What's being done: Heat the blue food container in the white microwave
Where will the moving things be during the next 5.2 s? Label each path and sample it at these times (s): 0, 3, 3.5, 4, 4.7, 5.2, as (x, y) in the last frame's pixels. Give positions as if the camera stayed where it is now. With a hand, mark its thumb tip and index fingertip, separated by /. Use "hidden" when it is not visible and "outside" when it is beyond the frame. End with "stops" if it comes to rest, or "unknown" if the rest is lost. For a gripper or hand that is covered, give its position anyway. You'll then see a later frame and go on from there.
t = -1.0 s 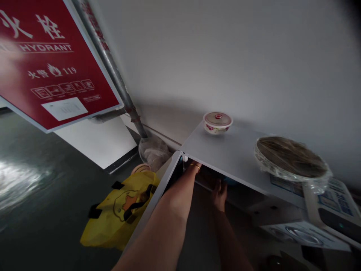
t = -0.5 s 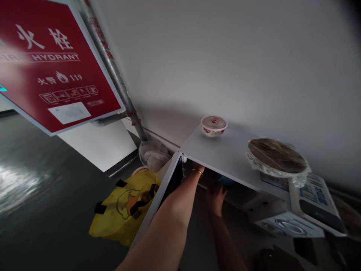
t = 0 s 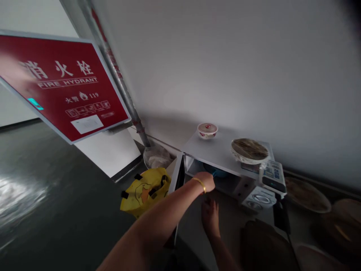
yellow duck bag: (146, 192) (146, 192) (146, 192) (153, 200) (154, 195) (152, 196)
left hand: (213, 181)/(212, 181) (112, 198)/(115, 193) (126, 193)/(130, 188) (137, 189)/(140, 190) (143, 198)/(149, 194) (147, 193)/(153, 190)
right hand: (205, 202)/(207, 196) (259, 199)/(255, 202) unknown

